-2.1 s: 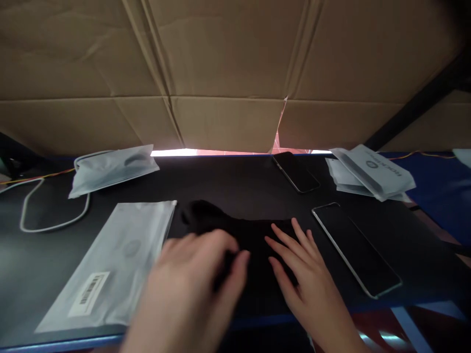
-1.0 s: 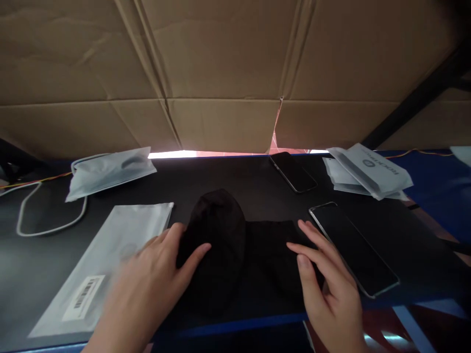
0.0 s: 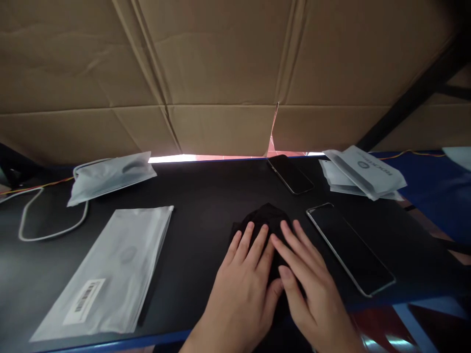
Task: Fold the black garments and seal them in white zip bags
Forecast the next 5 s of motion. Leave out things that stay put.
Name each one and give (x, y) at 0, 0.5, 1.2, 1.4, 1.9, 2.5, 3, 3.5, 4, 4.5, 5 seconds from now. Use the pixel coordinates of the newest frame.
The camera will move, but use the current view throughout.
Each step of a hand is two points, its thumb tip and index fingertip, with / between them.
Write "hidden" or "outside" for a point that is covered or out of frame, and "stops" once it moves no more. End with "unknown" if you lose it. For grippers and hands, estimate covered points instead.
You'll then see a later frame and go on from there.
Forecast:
black garment: (265, 260) (254, 273) (254, 273) (254, 273) (247, 280) (290, 276) (245, 263) (260, 263) (258, 256) (244, 246) (246, 248)
white zip bag with barcode label: (112, 271) (116, 266) (211, 255) (201, 260) (184, 248) (198, 246) (191, 257) (200, 254) (203, 247) (201, 251) (207, 261)
left hand: (279, 279)/(279, 239) (158, 258)/(157, 235) (198, 249)/(200, 249) (173, 233)/(172, 229) (185, 234)/(188, 231) (206, 248)/(203, 260) (209, 247)/(211, 257) (219, 267)/(225, 246) (197, 259)/(208, 226) (203, 262)/(211, 225) (204, 289)/(221, 232)
right hand: (283, 266)/(273, 237) (271, 263)/(261, 237) (239, 273)/(223, 260) (234, 281)/(221, 274) outside/(230, 271) (284, 274)/(271, 247) (231, 272)/(214, 260) (225, 269)/(213, 261) (212, 277)/(211, 249) (206, 296)/(201, 284) (181, 283)/(166, 262)

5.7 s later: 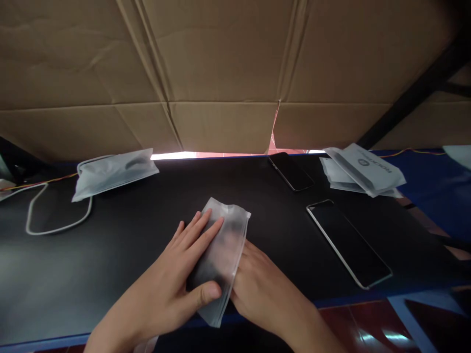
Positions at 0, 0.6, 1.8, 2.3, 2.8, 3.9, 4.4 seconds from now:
black garment: (217, 255) (209, 252) (205, 273) (203, 265) (157, 246) (143, 243) (217, 246)
white zip bag with barcode label: (210, 260) (204, 260) (201, 276) (195, 260) (148, 255) (136, 255) (202, 254)
left hand: (221, 290)/(220, 223) (209, 263)/(214, 218) (240, 211)/(239, 221) (224, 205)/(226, 197) (185, 243)/(189, 213) (159, 240)/(153, 214) (232, 244)/(229, 215)
right hand: (213, 272)/(197, 253) (230, 273)/(219, 254) (247, 219)/(245, 234) (229, 295)/(223, 308) (256, 254)/(254, 222) stops

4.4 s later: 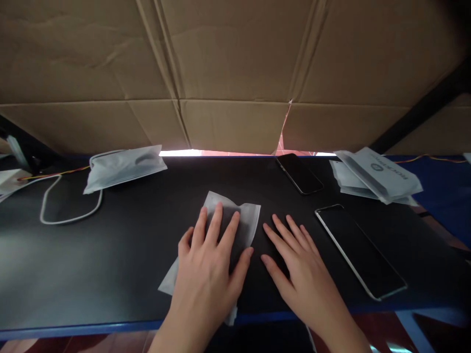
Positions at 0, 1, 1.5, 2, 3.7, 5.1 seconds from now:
black garment: (224, 245) (229, 243) (227, 245) (235, 263) (248, 252) (237, 254)
white zip bag with barcode label: (213, 253) (222, 252) (222, 255) (233, 273) (115, 246) (115, 246)
left hand: (240, 244)/(238, 215) (228, 295)/(249, 282) (228, 309)/(243, 289) unknown
right hand: (264, 255)/(262, 225) (258, 300)/(241, 298) (261, 275)/(246, 274) (286, 226)/(279, 220) (275, 264)/(272, 230) (305, 252)/(292, 241)

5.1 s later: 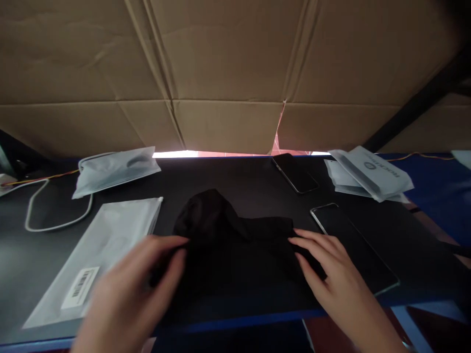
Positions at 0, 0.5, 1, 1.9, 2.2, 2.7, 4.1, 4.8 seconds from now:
black garment: (232, 257) (228, 261) (234, 269) (220, 238) (221, 247) (221, 247) (223, 252) (225, 251)
right hand: (300, 253)/(287, 241) (301, 256)/(290, 241) (305, 222)/(306, 227) unknown

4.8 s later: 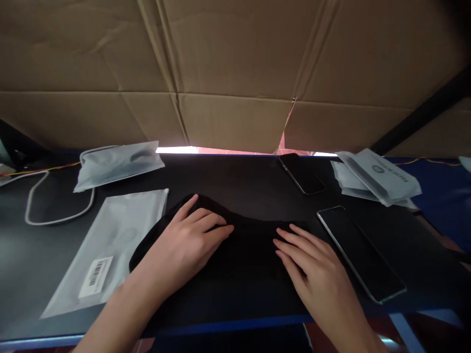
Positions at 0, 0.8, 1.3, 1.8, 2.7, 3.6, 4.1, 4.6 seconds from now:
black garment: (232, 253) (232, 251) (249, 250) (242, 248) (250, 251) (250, 251) (254, 261) (264, 285)
white zip bag with barcode label: (110, 247) (110, 247) (110, 247) (110, 247) (110, 247) (191, 235) (191, 233) (188, 231)
left hand: (218, 232)/(232, 230) (190, 217)/(181, 231) (218, 219)/(209, 216) (206, 224)/(191, 242) (201, 243)/(193, 205) (200, 243)/(212, 217) (205, 234)/(213, 220) (206, 229)/(214, 223)
right hand: (282, 252)/(270, 241) (290, 256)/(284, 244) (306, 257)/(299, 239) (286, 268)/(283, 233) (282, 266)/(269, 237) (233, 273)/(211, 255) (249, 321)/(237, 260) (263, 329)/(245, 294)

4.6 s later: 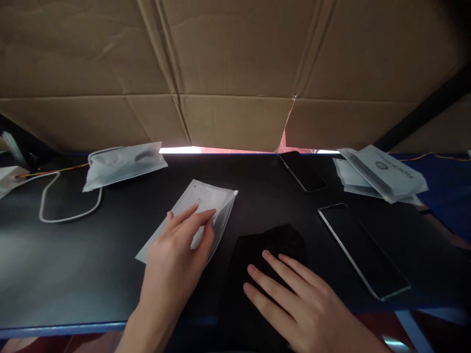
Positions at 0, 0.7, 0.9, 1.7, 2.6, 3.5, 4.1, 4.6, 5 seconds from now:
black garment: (265, 279) (254, 248) (250, 241) (242, 236) (222, 237) (215, 244) (222, 257) (218, 270) (217, 267)
white zip bag with barcode label: (191, 227) (199, 240) (199, 238) (198, 242) (198, 243) (205, 250) (217, 261) (213, 270) (212, 266)
left hand: (208, 224)/(216, 219) (225, 224)/(224, 211) (233, 236)/(237, 217) (218, 244)/(222, 209) (214, 239)/(221, 208) (223, 254)/(227, 212) (235, 238)/(239, 216) (248, 207)/(248, 216) (244, 196)/(242, 208)
right hand: (263, 321)/(247, 288) (239, 265)/(223, 242) (218, 274)/(207, 244) (216, 263)/(206, 263) (235, 258)/(222, 241) (237, 248)/(219, 242) (260, 220)/(250, 205) (253, 210)/(256, 205) (248, 222)/(251, 212)

